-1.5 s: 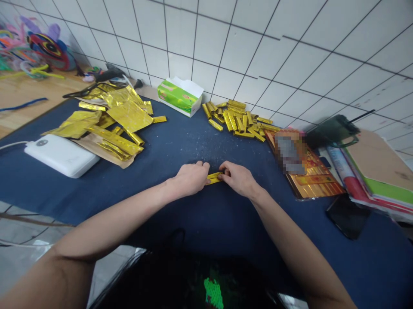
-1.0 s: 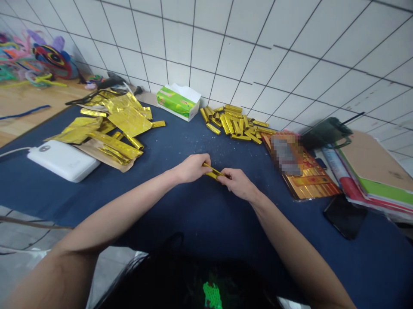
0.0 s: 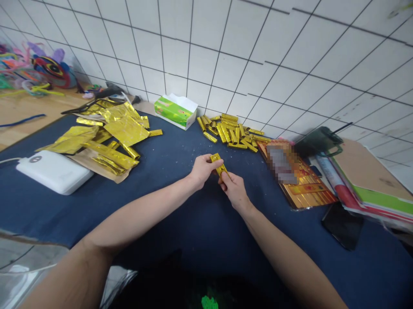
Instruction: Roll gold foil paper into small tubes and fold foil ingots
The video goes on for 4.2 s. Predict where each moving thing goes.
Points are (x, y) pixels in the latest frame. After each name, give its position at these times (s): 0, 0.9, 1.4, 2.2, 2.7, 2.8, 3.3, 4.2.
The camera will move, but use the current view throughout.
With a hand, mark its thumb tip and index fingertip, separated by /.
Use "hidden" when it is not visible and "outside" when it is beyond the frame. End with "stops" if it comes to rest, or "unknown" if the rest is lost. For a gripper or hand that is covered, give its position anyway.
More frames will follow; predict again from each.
folded gold foil paper strip: (219, 167) (220, 171) (221, 177) (219, 181) (215, 184) stops
left hand: (224, 162)/(219, 164) (217, 166)/(216, 167) (219, 178)/(215, 180) (222, 227)/(219, 189) (221, 226)/(220, 189) (221, 226)/(220, 190) (218, 230)/(217, 192) (223, 217)/(219, 187)
right hand: (221, 172)/(219, 184) (226, 171)/(229, 181) (227, 175)/(231, 182) (220, 185)/(219, 174) (212, 198)/(216, 178) (212, 197)/(216, 178) (217, 194)/(222, 175) (220, 195)/(217, 180)

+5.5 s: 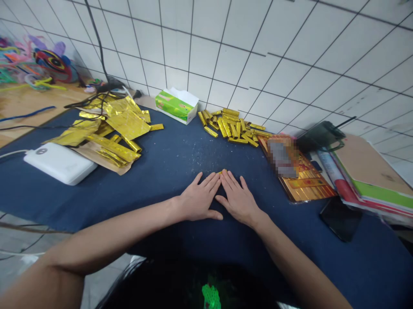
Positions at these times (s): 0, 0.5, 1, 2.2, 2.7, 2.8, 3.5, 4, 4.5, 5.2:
left hand: (223, 218)/(222, 182) (215, 225)/(215, 186) (216, 225)/(215, 186) (212, 213)/(213, 181) (210, 189)/(210, 182) (210, 186)/(209, 183) (210, 177)/(207, 175) (212, 175)/(211, 179) (220, 182)/(217, 181) (220, 177)/(215, 179)
right hand: (216, 196)/(220, 175) (220, 191)/(224, 171) (219, 191)/(221, 171) (216, 198)/(219, 177) (224, 186)/(220, 182) (224, 185)/(220, 182) (224, 184)/(220, 182) (226, 182)/(221, 183) (229, 182)/(226, 177) (222, 187)/(224, 199)

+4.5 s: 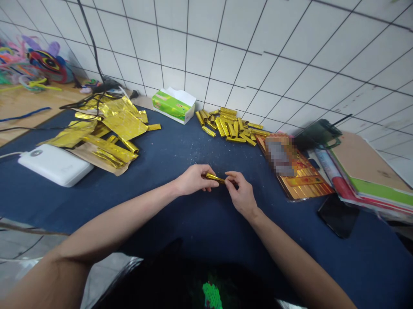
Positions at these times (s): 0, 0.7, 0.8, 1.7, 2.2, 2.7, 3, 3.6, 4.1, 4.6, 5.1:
folded gold foil paper strip: (215, 179) (216, 180) (216, 179) (213, 166) (212, 168) (215, 177) (216, 187) (211, 172) (210, 168) (216, 183) (210, 167)
left hand: (218, 181)/(215, 180) (217, 176)/(213, 178) (219, 174)/(214, 176) (218, 152)/(215, 161) (207, 159)/(210, 161) (215, 166)/(215, 166) (218, 172)/(212, 174) (213, 161)/(207, 164) (210, 156)/(204, 161) (210, 169)/(215, 169) (211, 159)/(211, 159)
right hand: (227, 181)/(224, 176) (220, 187)/(222, 198) (220, 185)/(221, 196) (216, 170)/(213, 183) (214, 172)/(212, 171) (212, 171)/(214, 183) (211, 173)/(209, 184) (210, 174)/(213, 188) (211, 175)/(215, 188) (216, 168)/(211, 183) (212, 172)/(214, 188)

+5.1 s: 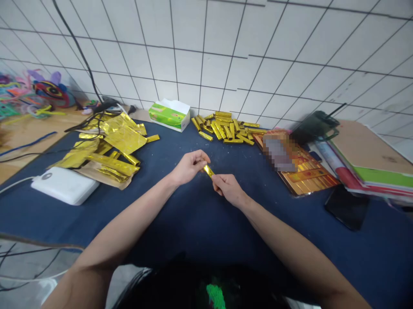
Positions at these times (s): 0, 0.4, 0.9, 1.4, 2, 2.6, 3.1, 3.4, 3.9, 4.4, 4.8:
left hand: (209, 165)/(209, 164) (216, 171)/(210, 173) (218, 173)/(212, 173) (215, 166)/(210, 171) (206, 165)/(205, 166) (215, 170)/(210, 173) (216, 166)/(210, 169) (221, 172)/(214, 178) (213, 162)/(206, 169) (209, 157)/(204, 168) (212, 170)/(205, 175)
right hand: (211, 176)/(216, 192) (212, 177)/(220, 190) (212, 177)/(212, 189) (211, 178)/(213, 191) (210, 180)/(215, 189) (212, 176)/(215, 189) (215, 176)/(219, 190) (214, 176)/(217, 189) (215, 175)/(218, 190) (215, 175)/(218, 191) (225, 165)/(228, 181)

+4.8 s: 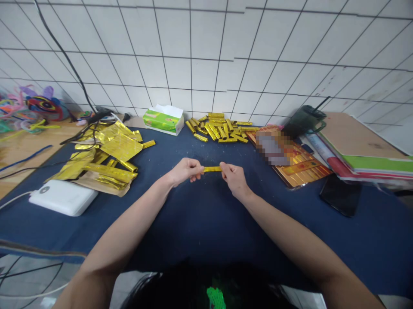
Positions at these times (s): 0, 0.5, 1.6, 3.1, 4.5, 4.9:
folded gold foil paper strip: (212, 169) (222, 169) (206, 170) (218, 170) (207, 170) (214, 180)
left hand: (208, 170)/(202, 176) (217, 179)/(212, 183) (204, 158)/(198, 166) (215, 183)/(208, 185) (204, 161)/(198, 167) (213, 190)/(208, 192)
right hand: (220, 164)/(225, 179) (211, 172)/(219, 185) (209, 178)/(214, 192) (229, 160)/(226, 178) (211, 176)/(216, 187) (218, 167)/(224, 179)

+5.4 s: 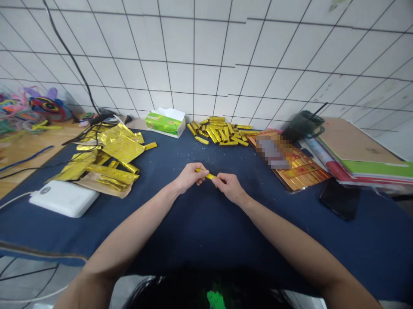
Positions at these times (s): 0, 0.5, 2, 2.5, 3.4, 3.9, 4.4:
folded gold foil paper strip: (208, 174) (209, 173) (212, 183) (215, 189) (205, 173) (207, 175) (207, 171)
left hand: (211, 173)/(206, 175) (209, 167)/(202, 171) (210, 174)/(207, 177) (213, 179)/(210, 181) (203, 163)/(198, 166) (205, 165)/(200, 169) (202, 165)/(201, 164)
right hand: (214, 177)/(219, 187) (213, 177)/(216, 188) (208, 183)/(211, 191) (209, 181)/(211, 191) (212, 178)/(213, 189) (212, 179)/(214, 191) (217, 173)/(216, 181)

